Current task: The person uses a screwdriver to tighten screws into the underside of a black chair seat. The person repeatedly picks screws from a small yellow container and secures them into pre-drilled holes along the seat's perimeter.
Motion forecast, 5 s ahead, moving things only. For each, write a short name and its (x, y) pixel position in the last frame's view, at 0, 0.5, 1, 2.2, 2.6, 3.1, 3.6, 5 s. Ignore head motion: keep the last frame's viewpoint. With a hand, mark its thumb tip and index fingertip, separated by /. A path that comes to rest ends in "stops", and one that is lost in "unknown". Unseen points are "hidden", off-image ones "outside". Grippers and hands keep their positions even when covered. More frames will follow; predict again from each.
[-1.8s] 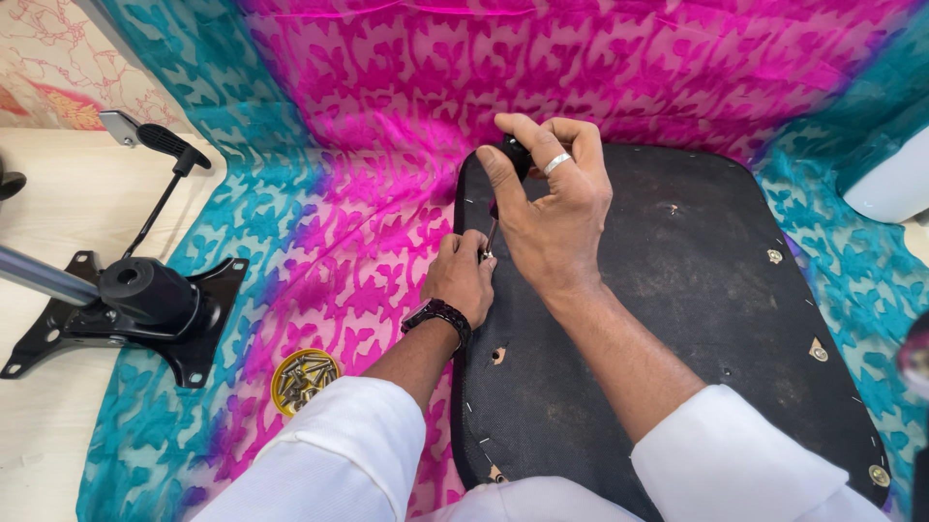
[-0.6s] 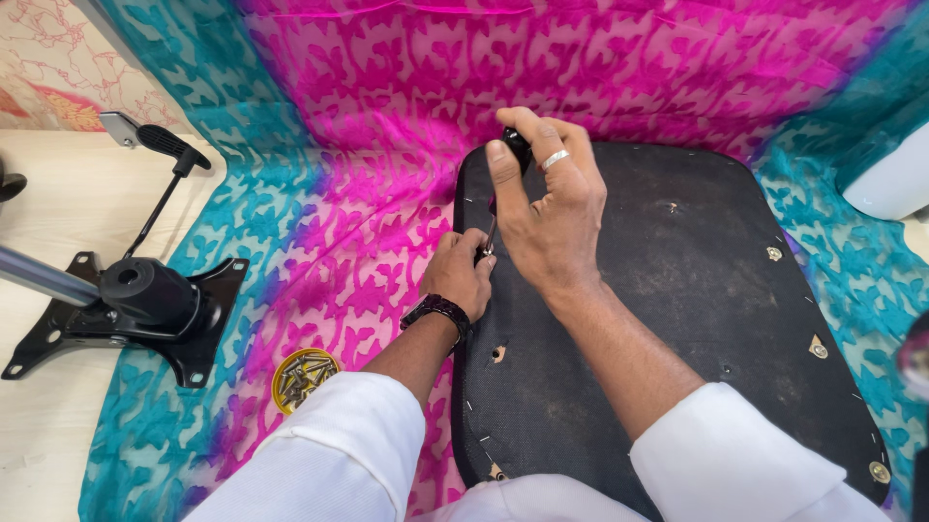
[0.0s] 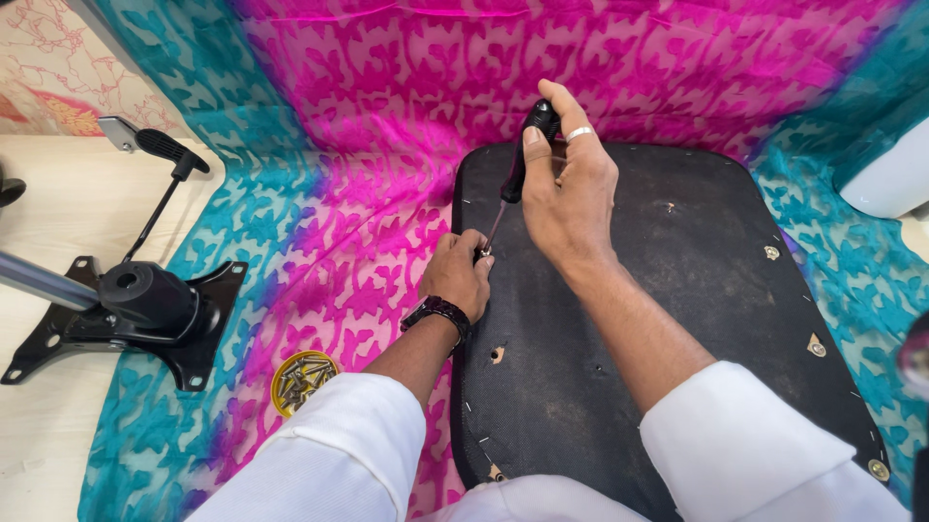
black-handled screwdriver: (515, 180) (512, 181) (509, 178) (501, 181) (501, 184) stops
right hand: (531, 137)/(545, 92) (509, 125)/(527, 86) (511, 123)/(523, 81) (506, 134)/(508, 88) (507, 132)/(508, 95) (501, 131)/(500, 99) (491, 131)/(501, 99) (488, 144)/(498, 100)

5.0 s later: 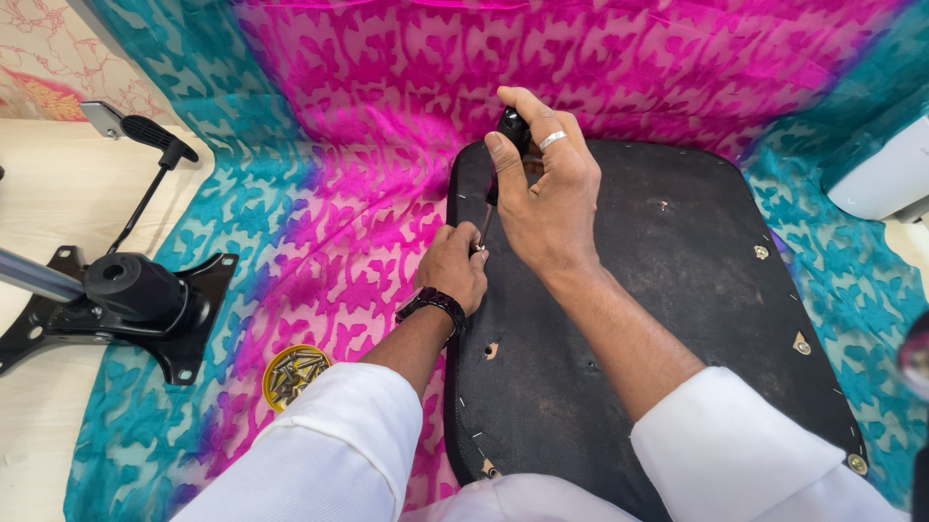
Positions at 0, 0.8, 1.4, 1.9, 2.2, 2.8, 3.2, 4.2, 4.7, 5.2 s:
black-handled screwdriver: (496, 181) (483, 179) (472, 171) (463, 176) (474, 172) (473, 175) (469, 175) (484, 180) stops
right hand: (490, 137)/(502, 92) (484, 141)/(500, 88) (472, 130)/(483, 86) (446, 124)/(468, 95) (471, 121)/(480, 88) (473, 132)/(486, 83) (459, 135)/(477, 89) (487, 139)/(517, 90) (491, 147)/(520, 96) (493, 142)/(511, 98)

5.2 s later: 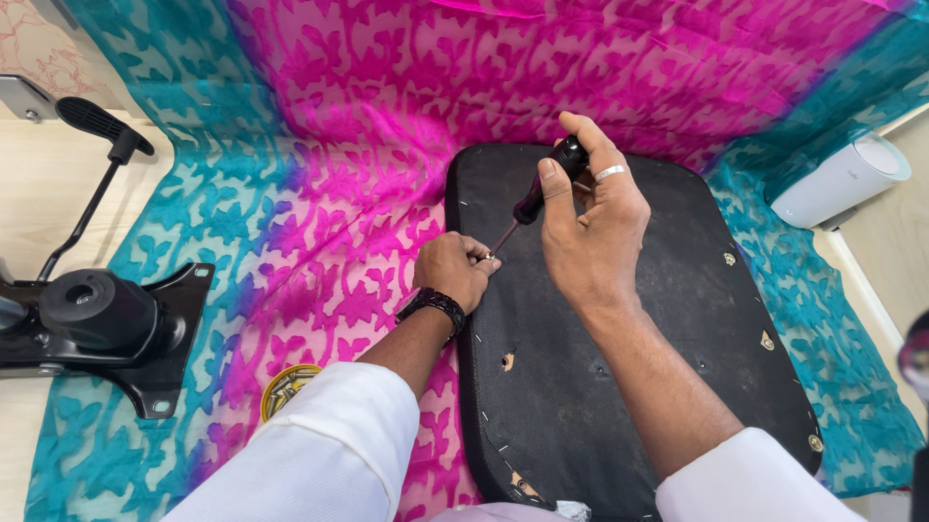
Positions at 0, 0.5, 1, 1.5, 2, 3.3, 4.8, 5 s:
right hand: (546, 164)/(565, 120) (548, 168)/(573, 116) (544, 166)/(572, 124) (548, 166)/(580, 112) (551, 169)/(581, 123) (521, 164)/(548, 119) (522, 164)/(551, 123) (549, 156)/(569, 114)

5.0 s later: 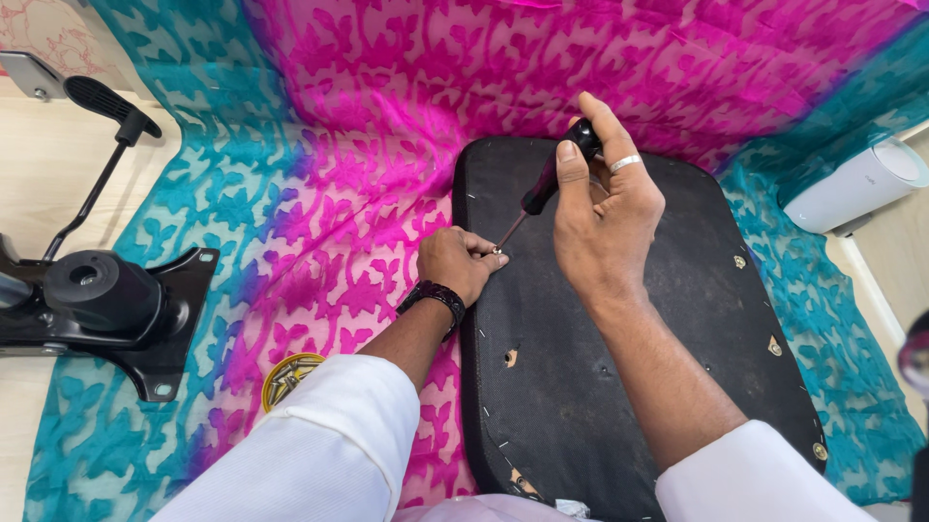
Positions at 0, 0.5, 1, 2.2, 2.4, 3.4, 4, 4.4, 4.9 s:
right hand: (565, 148)/(586, 105) (544, 153)/(576, 113) (553, 141)/(586, 95) (557, 146)/(593, 92) (548, 147)/(577, 95) (541, 152)/(579, 105) (545, 145)/(580, 102) (542, 147)/(574, 104) (550, 136)/(574, 95)

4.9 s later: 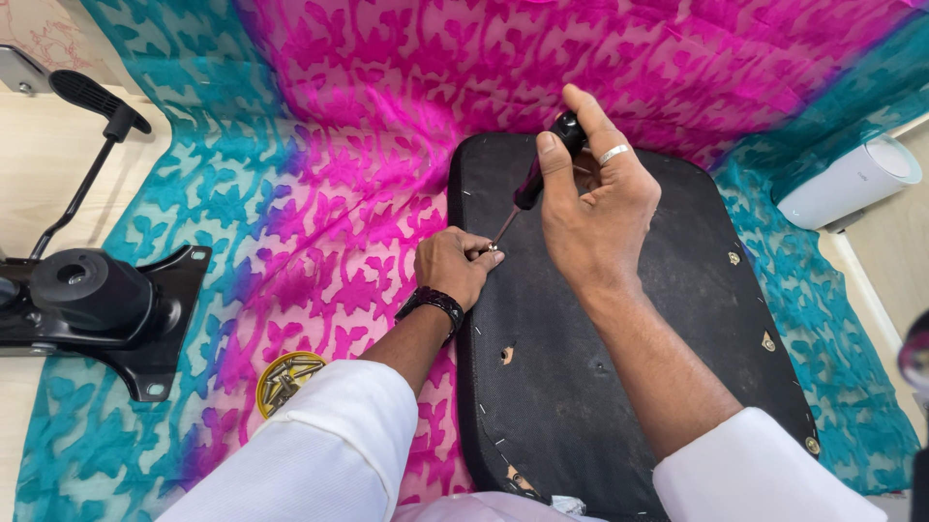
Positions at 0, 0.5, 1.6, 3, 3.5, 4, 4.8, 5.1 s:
right hand: (543, 134)/(566, 92) (542, 143)/(569, 99) (552, 131)/(575, 89) (497, 139)/(520, 97) (528, 140)/(547, 89) (517, 139)/(547, 87) (508, 148)/(543, 104) (528, 135)/(555, 96)

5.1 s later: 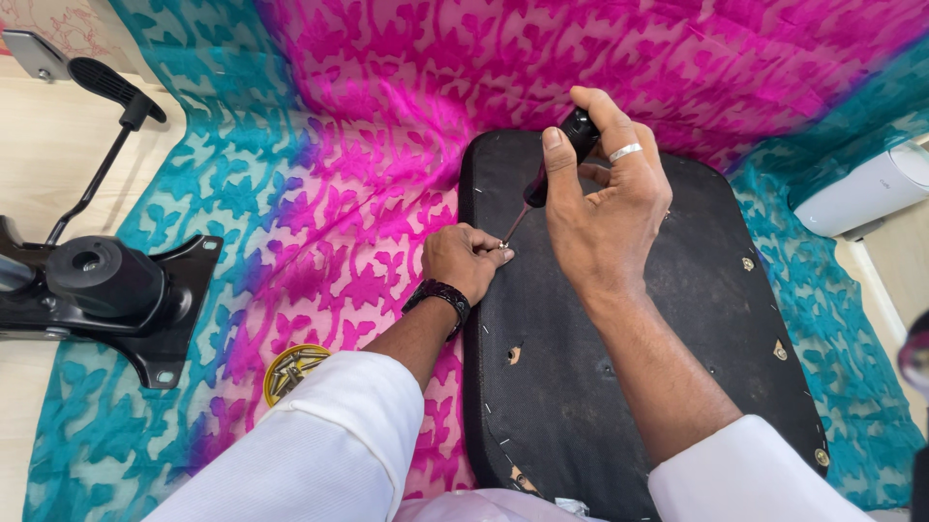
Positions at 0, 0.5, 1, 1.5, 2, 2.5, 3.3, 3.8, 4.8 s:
right hand: (548, 131)/(577, 92) (570, 128)/(592, 89) (563, 126)/(589, 97) (552, 136)/(588, 104) (554, 133)/(589, 100) (566, 128)/(613, 81) (588, 137)/(651, 76) (578, 128)/(611, 81) (568, 134)/(612, 92)

